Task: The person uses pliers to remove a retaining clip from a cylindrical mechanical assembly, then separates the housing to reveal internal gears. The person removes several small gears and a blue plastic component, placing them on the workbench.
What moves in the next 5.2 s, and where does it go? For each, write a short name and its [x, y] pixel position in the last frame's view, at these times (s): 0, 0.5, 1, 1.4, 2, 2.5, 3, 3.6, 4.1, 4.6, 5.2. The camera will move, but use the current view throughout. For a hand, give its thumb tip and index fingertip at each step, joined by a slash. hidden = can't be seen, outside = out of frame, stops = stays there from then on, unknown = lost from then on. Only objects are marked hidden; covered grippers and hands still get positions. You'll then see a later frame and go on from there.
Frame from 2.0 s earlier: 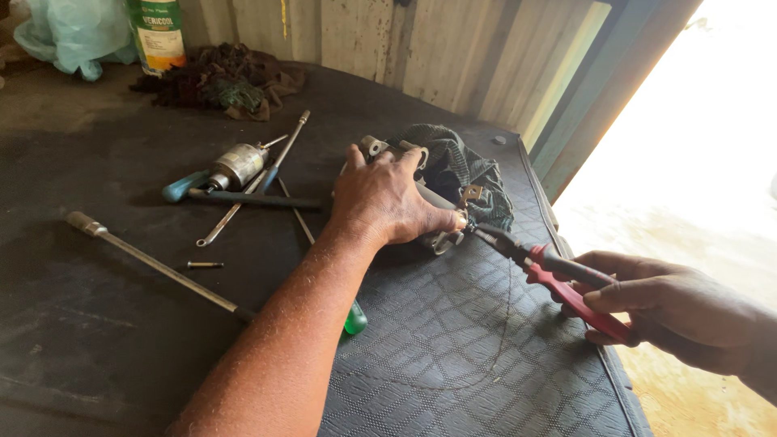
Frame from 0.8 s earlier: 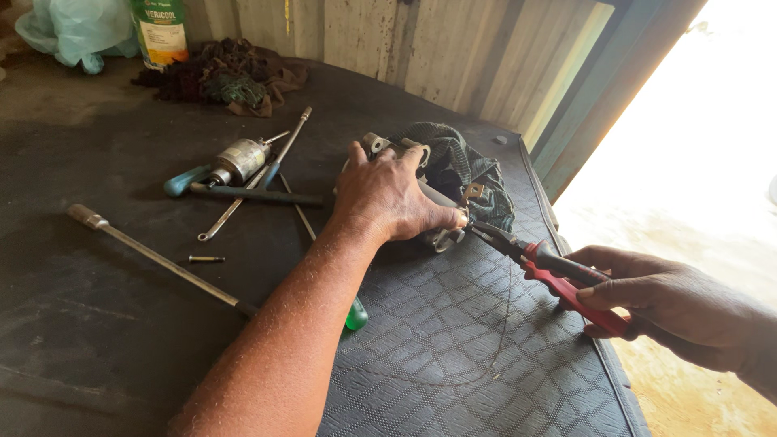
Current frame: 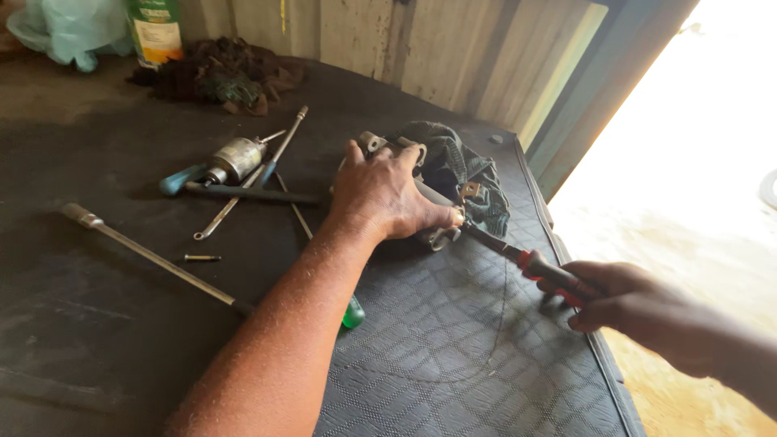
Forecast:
red and black pliers: [534, 265] [537, 263] [534, 266] [538, 264] [537, 263] [533, 247] [544, 260] [537, 262] [537, 261] [533, 245] [461, 318]
right hand: [573, 319]/[551, 278] [575, 301]/[557, 277] [557, 297]/[540, 271] [591, 314]/[562, 266] [576, 307]/[558, 279] [599, 290]/[551, 256] [584, 309]/[571, 278] [582, 306]/[564, 277] [579, 304]/[562, 278] [575, 296]/[549, 249] [495, 315]/[482, 290]

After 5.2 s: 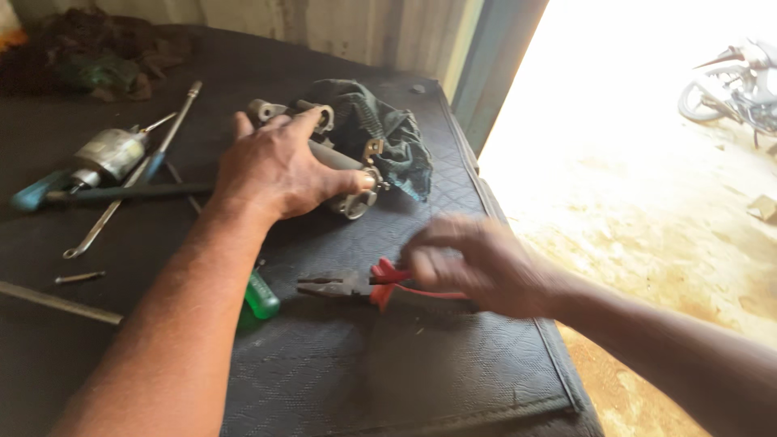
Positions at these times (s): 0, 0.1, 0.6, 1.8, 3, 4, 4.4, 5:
red and black pliers: [381, 284] [395, 292] stops
cylindrical metal motor assembly: [318, 158] [318, 157] [316, 156] [318, 157] [321, 161] [326, 162] [301, 155] [298, 155]
left hand: [373, 191]/[317, 110] [372, 189]/[316, 109] [367, 186]/[312, 109] [369, 187]/[313, 118] [377, 196]/[319, 120] [361, 232]/[338, 136] [353, 236]/[345, 151] [357, 238]/[344, 150]
right hand: [420, 272]/[408, 249] [404, 206]/[414, 209] [376, 183]/[390, 194] [388, 189]/[400, 177] [383, 188]/[398, 194] [385, 184]/[394, 179] [367, 173]/[387, 183] [374, 168]/[387, 182]

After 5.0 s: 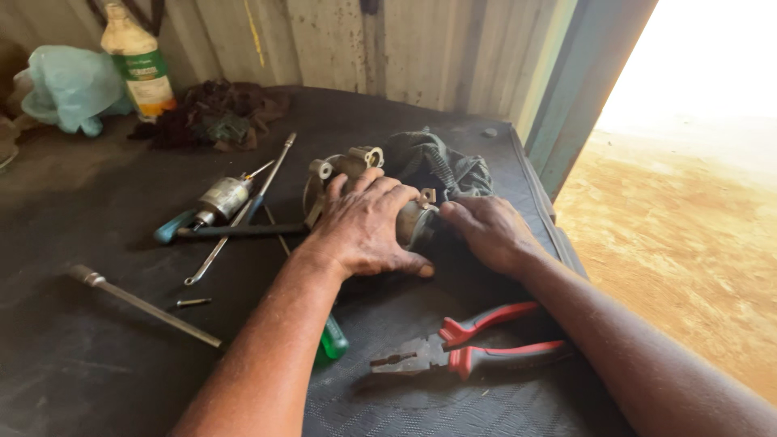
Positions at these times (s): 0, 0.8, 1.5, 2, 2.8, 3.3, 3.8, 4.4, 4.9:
right hand: [443, 213]/[456, 226] [505, 179]/[507, 185] [447, 222]/[459, 210] [442, 215]/[460, 235] [444, 221]/[449, 227] [441, 209]/[452, 235] [442, 223]/[455, 221] [443, 221]/[458, 221] [446, 213]/[452, 232]

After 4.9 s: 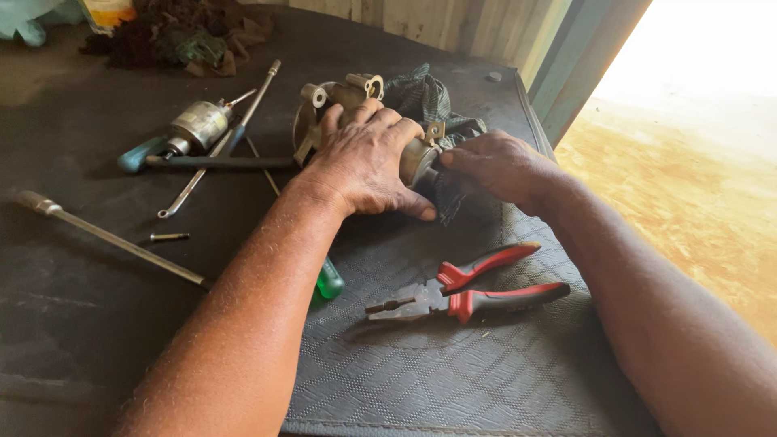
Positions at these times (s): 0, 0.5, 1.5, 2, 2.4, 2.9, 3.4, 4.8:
dark green checked rag: [435, 114] [436, 113] [433, 114] [434, 112] [485, 98] [451, 104] [449, 104] [445, 110]
right hand: [447, 158]/[451, 179] [444, 157]/[450, 173] [447, 154]/[454, 179] [449, 158]/[459, 158] [570, 88]/[556, 86] [441, 160]/[460, 158] [440, 165]/[460, 170] [444, 167]/[453, 167]

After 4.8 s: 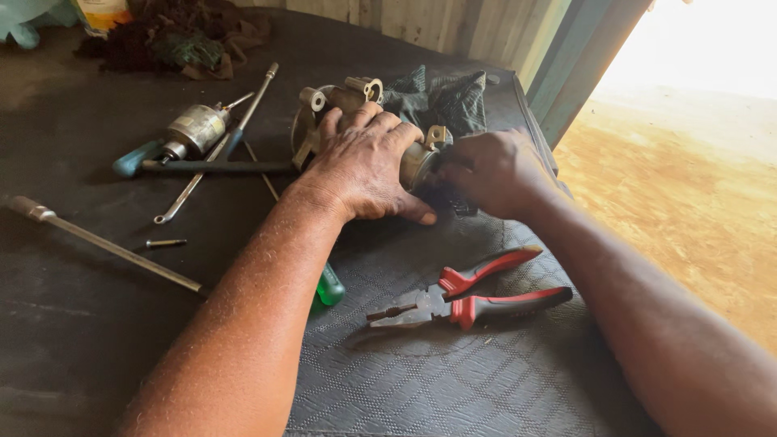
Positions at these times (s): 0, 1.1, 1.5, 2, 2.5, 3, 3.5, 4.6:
red and black pliers: [463, 297] [463, 297] [463, 297] [463, 297] [463, 297] [463, 297] [474, 288] [532, 192]
dark green checked rag: [444, 114] [451, 114] [450, 106] [450, 107] [460, 107] stops
left hand: [426, 232]/[417, 141] [426, 233]/[416, 141] [425, 232]/[415, 137] [425, 228]/[415, 140] [425, 231]/[415, 141] [442, 206]/[419, 144] [420, 206]/[417, 146] [420, 202]/[417, 144]
right hand: [444, 171]/[452, 171] [450, 160]/[458, 173] [444, 168]/[457, 164] [441, 164]/[453, 177] [495, 113]/[487, 123] [476, 209]/[479, 182] [516, 313]/[504, 297] [559, 241]/[546, 221]

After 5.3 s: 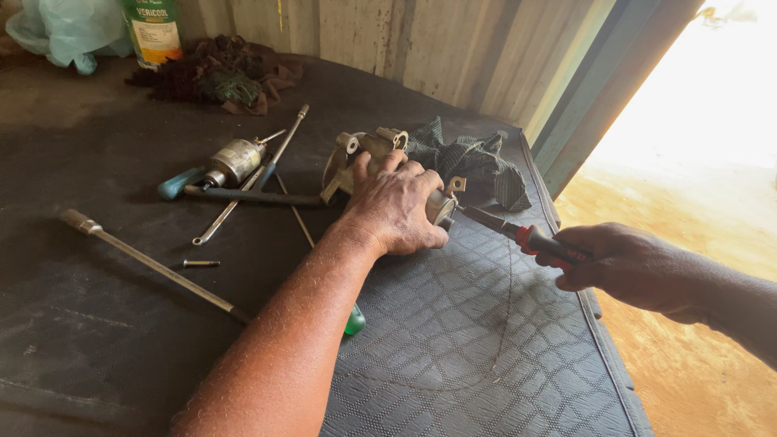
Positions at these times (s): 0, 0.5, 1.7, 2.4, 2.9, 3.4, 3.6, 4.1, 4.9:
right hand: [553, 285]/[541, 266] [566, 282]/[538, 244] [558, 284]/[541, 260] [567, 283]/[548, 248] [572, 287]/[551, 262] [569, 284]/[552, 263] [569, 284]/[551, 261] [573, 287]/[549, 261] [552, 296]/[537, 265]

